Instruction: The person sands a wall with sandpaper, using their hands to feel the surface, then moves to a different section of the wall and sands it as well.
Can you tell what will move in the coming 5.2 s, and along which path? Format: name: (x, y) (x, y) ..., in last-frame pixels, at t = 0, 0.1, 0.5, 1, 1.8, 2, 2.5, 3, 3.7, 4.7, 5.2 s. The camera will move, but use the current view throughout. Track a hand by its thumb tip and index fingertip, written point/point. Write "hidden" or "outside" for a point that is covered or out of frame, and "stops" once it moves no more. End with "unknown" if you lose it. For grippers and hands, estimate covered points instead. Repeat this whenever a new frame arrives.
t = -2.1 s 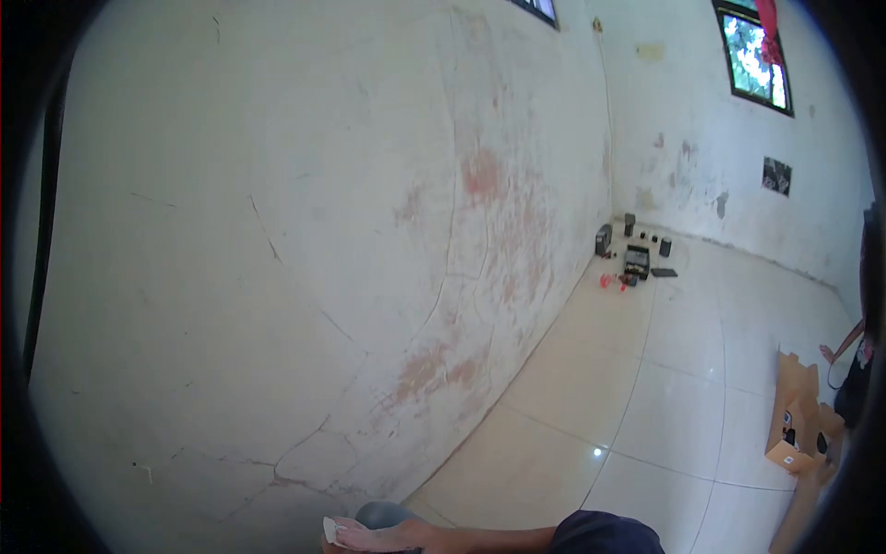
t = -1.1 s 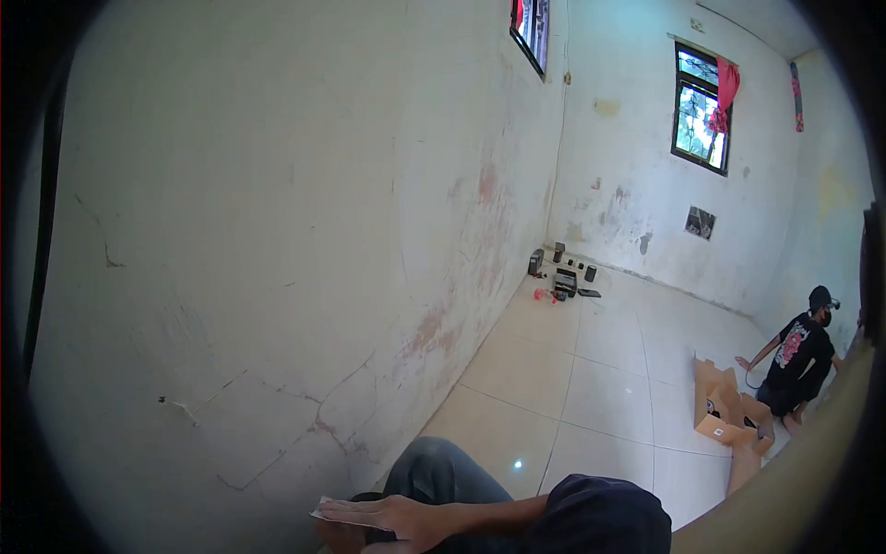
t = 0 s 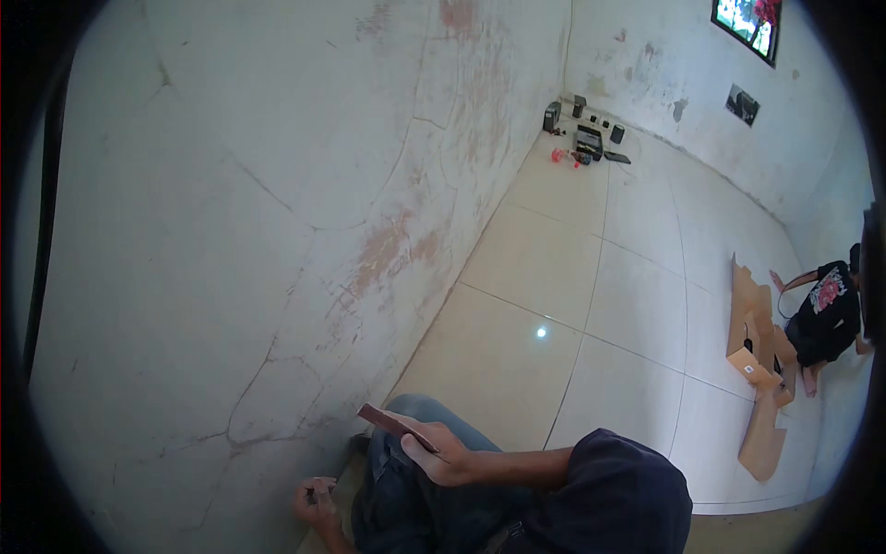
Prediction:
folded sandpaper sheet: (396, 428) (400, 426) (415, 420) (408, 414) (271, 308) (264, 301) (244, 178) (194, 262) (231, 271) (229, 260) (203, 303)
left hand: (317, 479)/(322, 485) (323, 476)/(328, 484) (329, 466)/(327, 467) (323, 468)/(323, 467) (312, 499)/(313, 496) (307, 500)/(310, 499) (306, 496)/(307, 495) (313, 500)/(306, 497) (305, 505)/(305, 505) (311, 507)/(309, 504) (316, 499)/(311, 493)
right hand: (401, 441)/(379, 410) (408, 438)/(387, 410) (423, 429)/(403, 407) (411, 422)/(396, 405) (268, 342)/(252, 298) (262, 343)/(246, 289) (236, 228)/(234, 152) (219, 300)/(177, 246) (242, 317)/(212, 262) (240, 303)/(207, 257) (239, 337)/(193, 308)

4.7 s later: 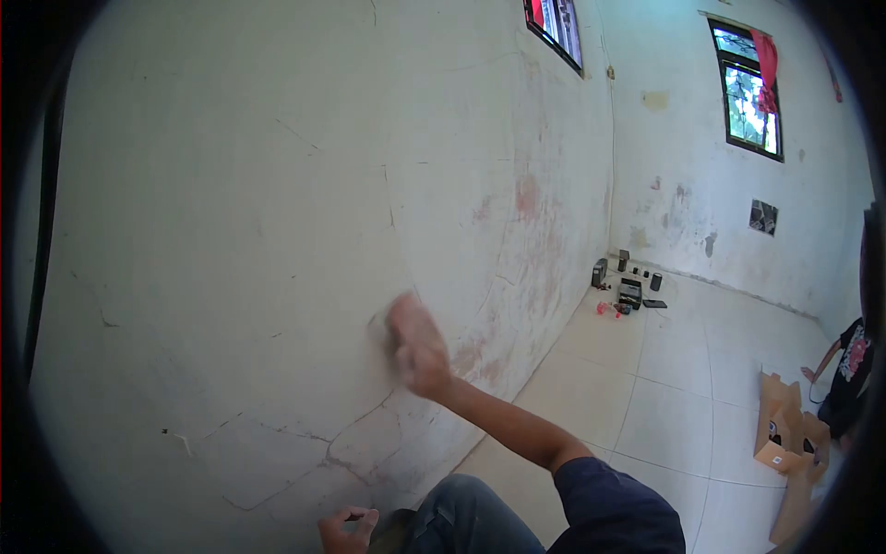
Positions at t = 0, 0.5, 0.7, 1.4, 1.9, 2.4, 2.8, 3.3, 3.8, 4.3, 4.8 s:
folded sandpaper sheet: (397, 325) (373, 343) (412, 289) (412, 239) (418, 299) (449, 264) (468, 200) (474, 252) (466, 304) (442, 337) (436, 271)
left hand: (374, 514)/(369, 516) (376, 514)/(370, 513) (377, 513)/(371, 515) (371, 516)/(363, 518) (388, 514)/(380, 516) (395, 472)/(388, 472) (426, 276)/(414, 275) (419, 278)/(420, 256) (424, 278)/(425, 255) (432, 294)/(417, 271) (350, 424)/(340, 391)
right hand: (392, 352)/(386, 319) (386, 370)/(368, 342) (396, 332)/(396, 297) (396, 265)/(408, 227) (417, 326)/(415, 292) (445, 284)/(451, 254) (461, 220)/(471, 195) (469, 266)/(478, 242) (461, 318)/(471, 291) (435, 354)/(445, 325) (425, 293)/(438, 259)

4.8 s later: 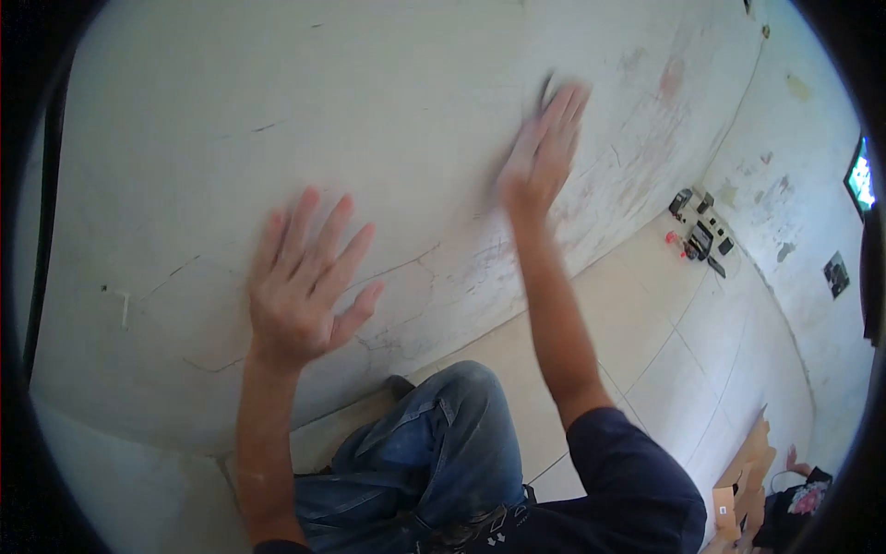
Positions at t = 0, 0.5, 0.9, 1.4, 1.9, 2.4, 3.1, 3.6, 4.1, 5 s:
folded sandpaper sheet: (559, 100) (477, 11) (425, 50) (348, 169) outside (209, 187) (175, 256) (254, 291) (290, 130) (420, 145)
left hand: (365, 283)/(363, 231) (331, 366)/(315, 328) (314, 371)/(297, 337) (319, 369)/(301, 334) (320, 368)/(300, 333) (323, 368)/(304, 334) (266, 374)/(256, 369) (256, 375)/(244, 368) (256, 374)/(248, 365) (307, 369)/(304, 362)
right hand: (534, 123)/(565, 87) (453, 47)/outside (404, 113)/(384, 52) (394, 139)/(348, 120) (341, 60)/(299, 2) (253, 188)/(193, 201) (224, 242)/(154, 265) (293, 281)/(252, 303) (339, 156)/(271, 144) (453, 159)/(416, 137)

